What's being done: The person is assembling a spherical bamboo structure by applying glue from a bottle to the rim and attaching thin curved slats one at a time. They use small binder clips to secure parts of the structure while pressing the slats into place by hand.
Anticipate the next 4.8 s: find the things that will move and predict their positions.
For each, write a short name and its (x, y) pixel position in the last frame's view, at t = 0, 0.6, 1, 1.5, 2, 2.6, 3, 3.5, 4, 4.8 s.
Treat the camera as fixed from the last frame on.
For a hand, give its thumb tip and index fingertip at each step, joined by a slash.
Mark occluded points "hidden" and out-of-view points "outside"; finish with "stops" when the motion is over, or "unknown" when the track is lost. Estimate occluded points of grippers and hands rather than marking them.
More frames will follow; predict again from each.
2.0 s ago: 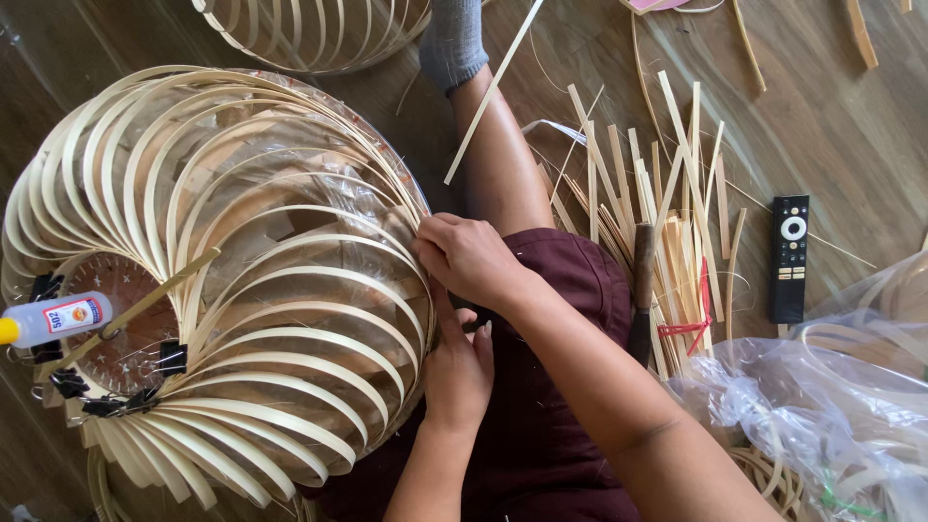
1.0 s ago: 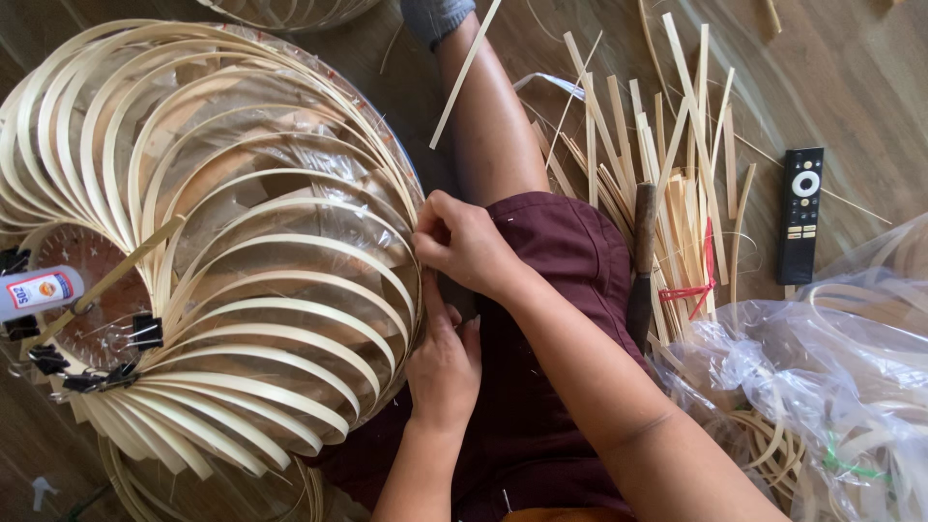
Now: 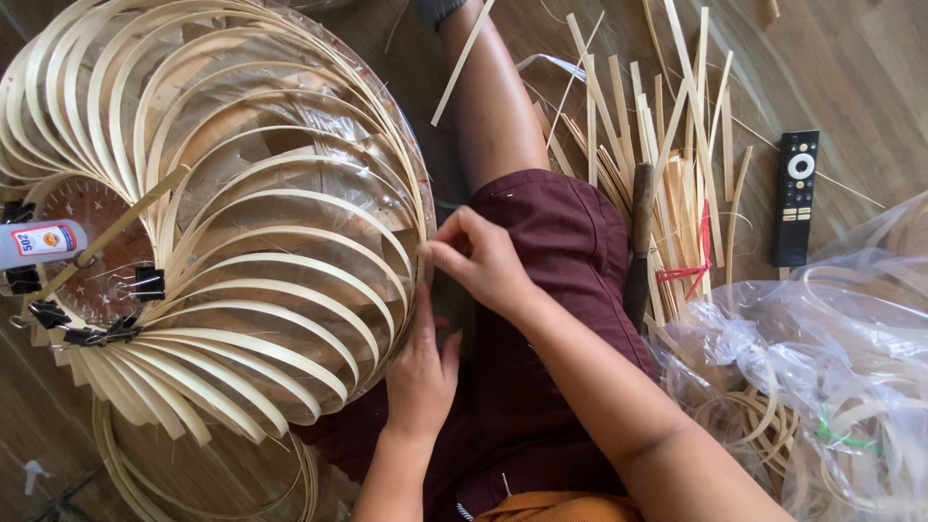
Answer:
spherical bamboo slat structure on mold with binder clips: (206, 218) (208, 214) (186, 219) (195, 222) (189, 223) (188, 229) (185, 218) (206, 233) (205, 231) (210, 240)
left hand: (457, 336)/(416, 284) (438, 352)/(407, 305) (443, 311)/(403, 264) (432, 334)/(398, 293) (429, 329)/(398, 286) (434, 311)/(407, 269) (437, 308)/(410, 266) (442, 310)/(405, 263) (440, 307)/(406, 261) (446, 312)/(414, 264)
right hand: (423, 247)/(440, 242) (421, 273)/(438, 271) (427, 248)/(435, 241) (405, 260)/(420, 254) (418, 231)/(423, 231) (405, 224)/(415, 223) (409, 221)/(421, 222) (421, 233)/(436, 233) (435, 251)/(438, 252) (412, 223)/(429, 224)

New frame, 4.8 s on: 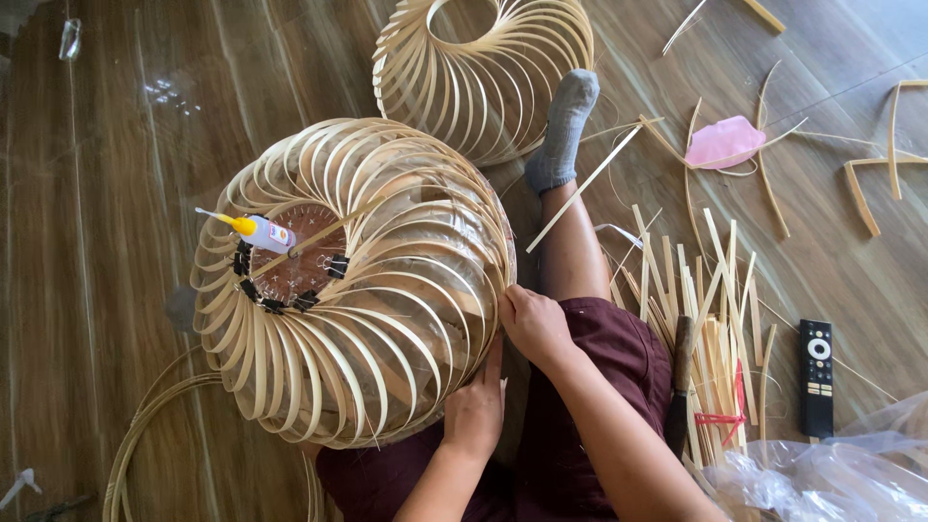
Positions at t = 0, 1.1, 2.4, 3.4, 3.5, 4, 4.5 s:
spherical bamboo slat structure on mold with binder clips: (352, 280) (348, 279) (354, 250) stops
left hand: (505, 386)/(490, 335) (483, 370)/(487, 323) (488, 385)/(469, 339) (499, 362)/(481, 320) (500, 364)/(481, 320) (498, 362)/(486, 323) (491, 362)/(479, 322)
right hand: (500, 300)/(511, 305) (494, 311)/(504, 306) (492, 287)/(503, 288) (485, 301)/(500, 300) stops

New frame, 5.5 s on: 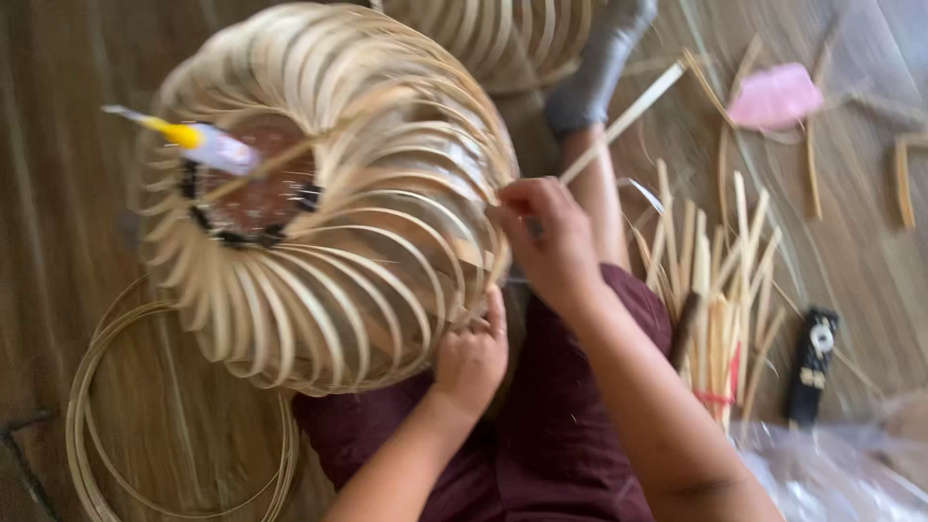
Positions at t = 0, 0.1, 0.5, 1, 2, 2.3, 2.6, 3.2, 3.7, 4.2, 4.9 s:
glue bottle with yellow cap: (215, 148) (215, 148) (227, 159) (220, 186) (557, 260) (556, 259) (558, 259) (557, 256) (569, 270) (543, 284) (547, 280)
spherical bamboo slat structure on mold with binder clips: (326, 196) (327, 204) (340, 224) (339, 235) (334, 186) (372, 185) (377, 182) stops
left hand: (485, 330)/(486, 290) (492, 341)/(492, 309) (514, 334)/(511, 306) (511, 336)/(506, 297) (487, 327)/(473, 275) (490, 336)/(483, 283) (490, 338)/(482, 283) (492, 334)/(487, 281) (494, 331)/(481, 276) stops
right hand: (496, 214)/(506, 198) (391, 219)/(392, 181) (238, 207)/(231, 119) (204, 224)/(192, 159) (551, 274)/(563, 244) (549, 266)/(564, 239) (552, 260)/(567, 238) (551, 256)/(567, 237) (566, 267)/(571, 253) (540, 284)/(551, 263) (544, 281)/(554, 261)

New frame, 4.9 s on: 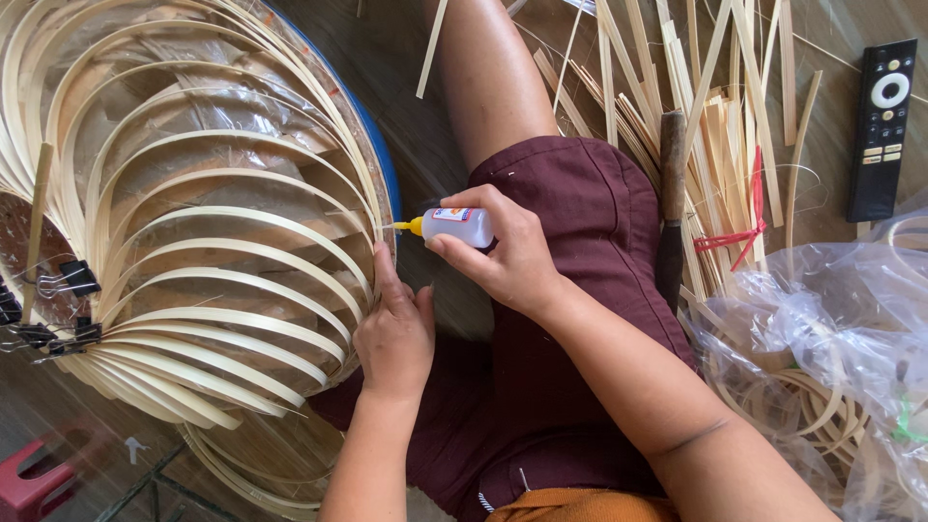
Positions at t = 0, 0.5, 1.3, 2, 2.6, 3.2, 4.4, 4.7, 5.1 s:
glue bottle with yellow cap: (452, 226) (465, 219) (484, 214) (464, 248) (433, 266) (504, 197) (515, 11) stops
spherical bamboo slat structure on mold with binder clips: (177, 196) (171, 198) (174, 198) (175, 200) (180, 205) (171, 205) (164, 244) (165, 242) (148, 225)
left hand: (425, 291)/(372, 248) (428, 288)/(367, 248) (426, 284)/(361, 238) (368, 252)/(371, 218) (362, 252)/(369, 217) (363, 251)/(369, 217) (394, 267)/(388, 220) (415, 276)/(387, 222) (419, 279)/(385, 228)
right hand: (437, 240)/(449, 202) (453, 230)/(466, 196) (479, 225)/(485, 191) (458, 261)/(466, 219) (424, 283)/(432, 239) (502, 209)/(505, 170) (501, 133)/(503, 115) (369, 191)/(383, 183) (369, 182)/(389, 176)

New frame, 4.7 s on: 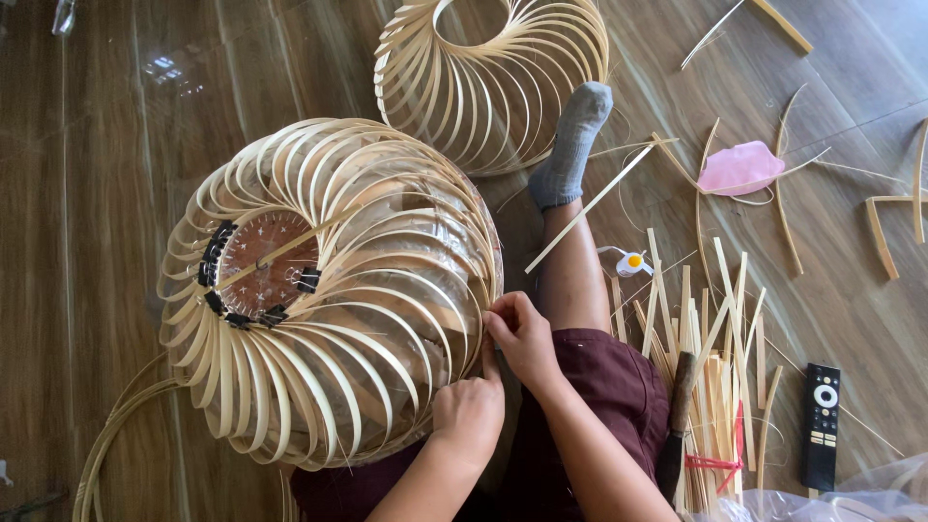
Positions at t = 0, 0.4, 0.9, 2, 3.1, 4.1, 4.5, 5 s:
spherical bamboo slat structure on mold with binder clips: (331, 290) (329, 275) (342, 264) (352, 260) (341, 272) (333, 267) stops
left hand: (483, 391)/(481, 342) (486, 394)/(484, 344) (484, 401)/(467, 349) (492, 445)/(467, 385) (463, 435)/(450, 386) (446, 434)/(438, 391) (437, 428)/(439, 388) (429, 427)/(436, 383)
right hand: (487, 314)/(496, 313) (486, 309)/(500, 311) (485, 304)/(499, 307) (489, 297)/(498, 303) (469, 356)/(484, 358) (459, 368)/(471, 370) (464, 368)/(476, 367) (463, 393)/(440, 382)

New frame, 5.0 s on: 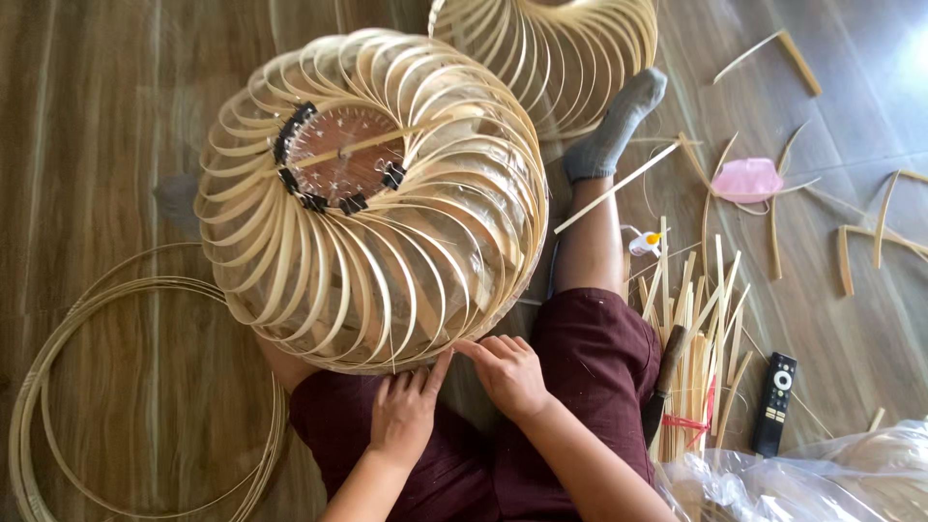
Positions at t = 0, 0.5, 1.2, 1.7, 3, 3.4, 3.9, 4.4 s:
spherical bamboo slat structure on mold with binder clips: (373, 199) (374, 203) (372, 210) (376, 208) (367, 219) (377, 218) (383, 214) (390, 211)
left hand: (423, 382)/(444, 338) (431, 389)/(432, 349) (416, 394)/(429, 353) (405, 399)/(399, 362) (373, 394)/(342, 362) (364, 400)/(347, 360) (354, 391)/(328, 356) (347, 400)/(331, 364)
right hand: (473, 350)/(456, 335) (462, 361)/(445, 343) (463, 361)/(443, 343) (442, 372)/(411, 347) (396, 385)/(364, 362) (383, 375)/(354, 357) (387, 393)/(359, 357) (398, 415)/(374, 369)

